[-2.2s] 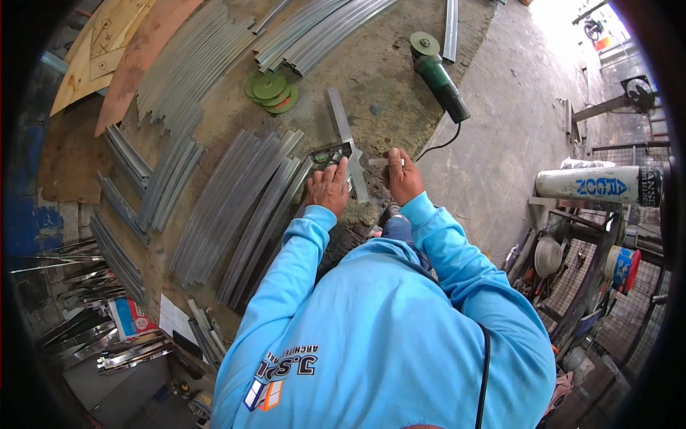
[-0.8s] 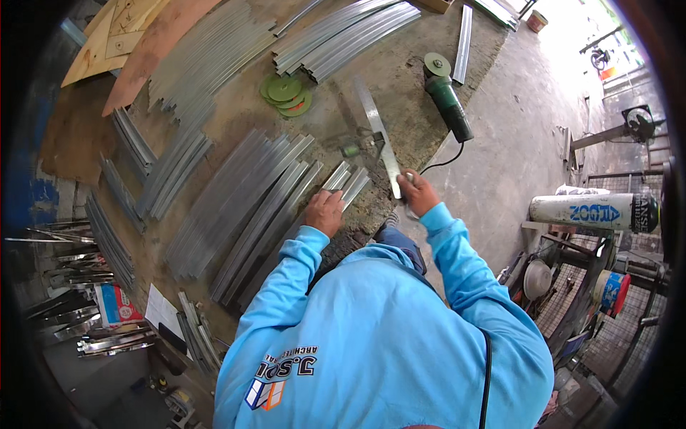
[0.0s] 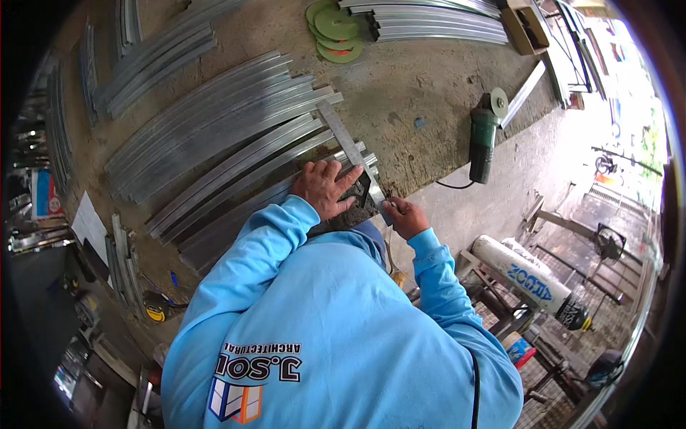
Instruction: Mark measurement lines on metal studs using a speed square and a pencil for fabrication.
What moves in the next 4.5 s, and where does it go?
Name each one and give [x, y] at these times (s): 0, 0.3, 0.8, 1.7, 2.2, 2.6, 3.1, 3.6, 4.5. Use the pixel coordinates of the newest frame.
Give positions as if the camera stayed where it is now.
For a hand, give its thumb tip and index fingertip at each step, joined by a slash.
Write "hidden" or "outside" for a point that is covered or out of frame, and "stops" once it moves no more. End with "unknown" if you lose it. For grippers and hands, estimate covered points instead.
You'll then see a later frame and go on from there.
combination square with steel ruler: [357, 166] [357, 163] [357, 162] [383, 169] [366, 193] [372, 184] [365, 165] [364, 168] [368, 170]
white marker pen: [391, 204] [424, 186] [386, 165] [414, 189] [408, 208] [400, 200] [386, 155] [387, 158] [400, 143]
left hand: [347, 200]/[361, 168] [353, 204]/[365, 172] [355, 206]/[366, 174] [344, 185]/[347, 163] [349, 195]/[362, 204] [357, 204]/[358, 172] [347, 173]/[342, 153] [348, 171]/[333, 150] [348, 175]/[332, 153]
right hand: [384, 204]/[389, 211] [412, 180]/[415, 194] [393, 172]/[391, 165] [404, 188]/[407, 192] [402, 208]/[407, 202] [387, 208]/[383, 199] [379, 164]/[383, 158] [380, 168]/[382, 162] [394, 144]/[389, 142]

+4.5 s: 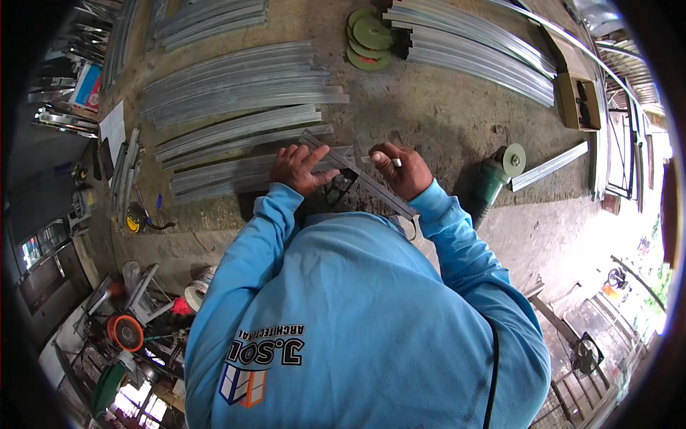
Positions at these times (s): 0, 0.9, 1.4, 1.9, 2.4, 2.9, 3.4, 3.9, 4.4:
combination square with steel ruler: [350, 175] [351, 173] [390, 112] [384, 103] [384, 103] [383, 104] [409, 138] [393, 178] [404, 182]
white marker pen: [386, 160] [394, 177] [426, 129] [410, 113] [400, 111] [407, 125] [423, 175] [410, 212] [417, 216]
bunch of galvanized metal studs: [238, 131] [238, 131] [238, 131] [238, 131] [240, 129] [240, 122] [251, 150] stops
left hand: [334, 174]/[325, 148] [335, 172]/[326, 146] [301, 176]/[293, 154] [289, 167]/[295, 150] [256, 131]/[252, 113] [249, 131]/[253, 112] [283, 175]/[293, 148] [304, 176]/[314, 149] [334, 173]/[346, 156]
right hand: [375, 157]/[376, 155] [386, 183]/[383, 176] [412, 146]/[412, 133] [472, 173]/[481, 172] [412, 113]/[412, 99] [399, 133]/[412, 124] [411, 180]/[426, 179] [396, 214]/[413, 210] [402, 218]/[420, 214]

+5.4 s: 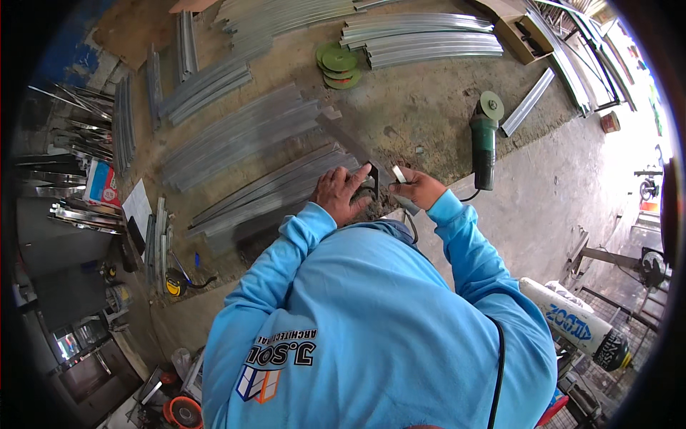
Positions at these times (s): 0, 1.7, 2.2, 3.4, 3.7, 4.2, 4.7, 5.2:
combination square with steel ruler: [369, 167] [370, 154] [371, 153] [360, 189] [361, 188] [353, 163] [364, 193] [359, 187]
white marker pen: [399, 175] [396, 169] [396, 168] [390, 184] [384, 184] [405, 159] [394, 192] [381, 184]
left hand: [362, 198]/[368, 168] [327, 184]/[319, 180] [331, 183]/[323, 178] [345, 207]/[330, 178] [344, 198]/[324, 173] [344, 179]/[351, 159] [342, 195]/[329, 171] [344, 193]/[331, 173]
right hand: [392, 187]/[386, 180] [387, 171]/[383, 167] [388, 171]/[381, 168] [384, 195]/[385, 197] [379, 195]/[379, 196] [388, 166]/[388, 168] [388, 201]/[388, 198] [377, 193]/[378, 186]

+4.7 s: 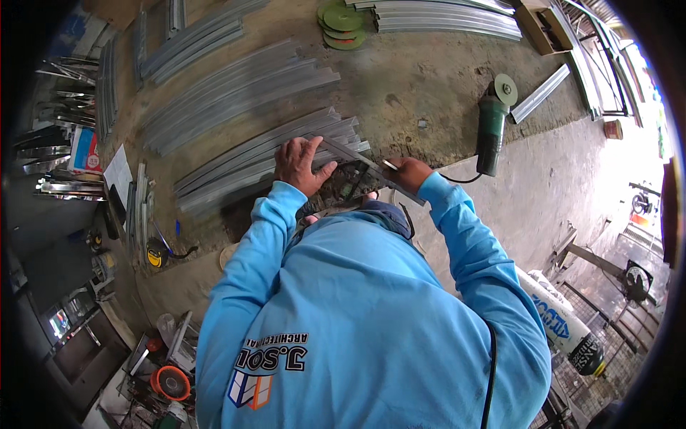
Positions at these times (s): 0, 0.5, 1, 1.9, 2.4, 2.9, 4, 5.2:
white marker pen: [390, 165] [377, 156] [375, 151] [374, 152] [377, 144] [359, 130] [361, 135] [405, 125]
right hand: [382, 174]/[383, 170] [372, 165]/[372, 157] [367, 164]/[363, 150] [369, 161]/[361, 152] [374, 156]/[366, 147] [359, 143]/[350, 137] [363, 147]/[349, 139] [393, 136]/[392, 129]

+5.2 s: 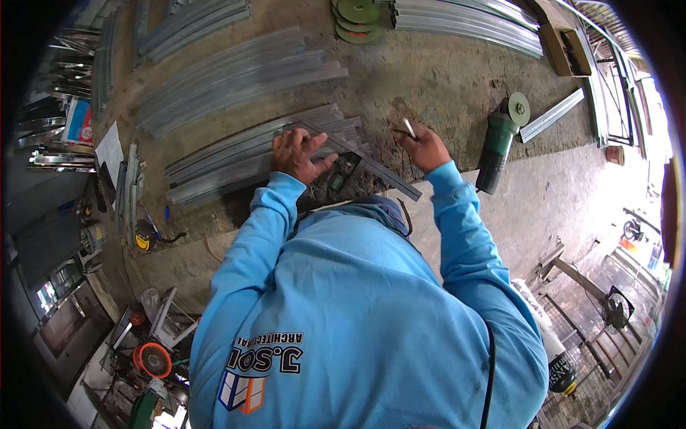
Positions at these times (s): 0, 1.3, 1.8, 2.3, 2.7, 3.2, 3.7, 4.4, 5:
white marker pen: [409, 129] [403, 148] [370, 128] [402, 135] [402, 145] [414, 148] [358, 126] [347, 107] [370, 130]
right hand: [395, 139]/[395, 131] [396, 153]/[396, 148] [354, 134]/[354, 127] [384, 138]/[389, 138] [397, 153]/[400, 152] [401, 150]/[405, 149] [345, 134]/[344, 128] [338, 124]/[343, 118] [355, 136]/[359, 134]

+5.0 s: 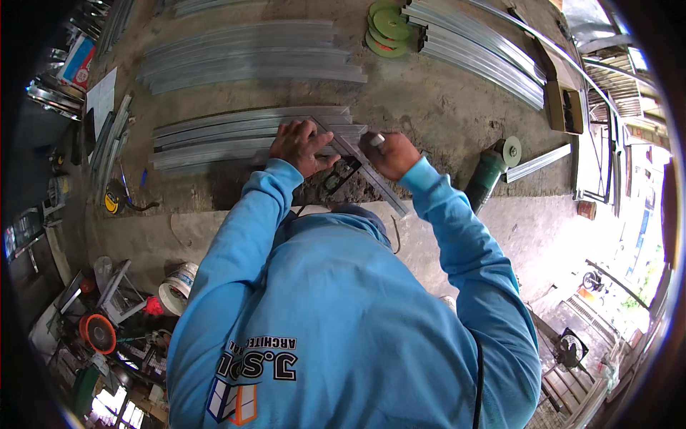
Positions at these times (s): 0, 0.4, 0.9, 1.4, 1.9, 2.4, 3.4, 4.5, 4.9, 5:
combination square with steel ruler: [355, 163] [357, 165] [441, 141] [427, 155] [400, 143] [373, 127] [361, 140] [385, 120] [419, 171] [411, 177]
white marker pen: [376, 140] [390, 172] [460, 183] [440, 199] [409, 181] [377, 157] [413, 189] [390, 165] [411, 187] [422, 194]
left hand: [332, 160]/[330, 137] [333, 159]/[329, 136] [304, 149]/[300, 129] [288, 159]/[286, 147] [314, 165]/[313, 156] [344, 157]/[361, 133] [341, 152]/[363, 139] [337, 151]/[351, 131] [321, 146]/[323, 133] [337, 164]/[342, 140]
right hand: [362, 142]/[364, 142] [385, 177]/[386, 170] [449, 184]/[446, 190] [434, 198]/[428, 204] [402, 183]/[402, 191] [372, 164]/[372, 172] [419, 182]/[406, 182] [384, 171]/[383, 174] [401, 199]/[398, 182] [409, 209]/[411, 185]

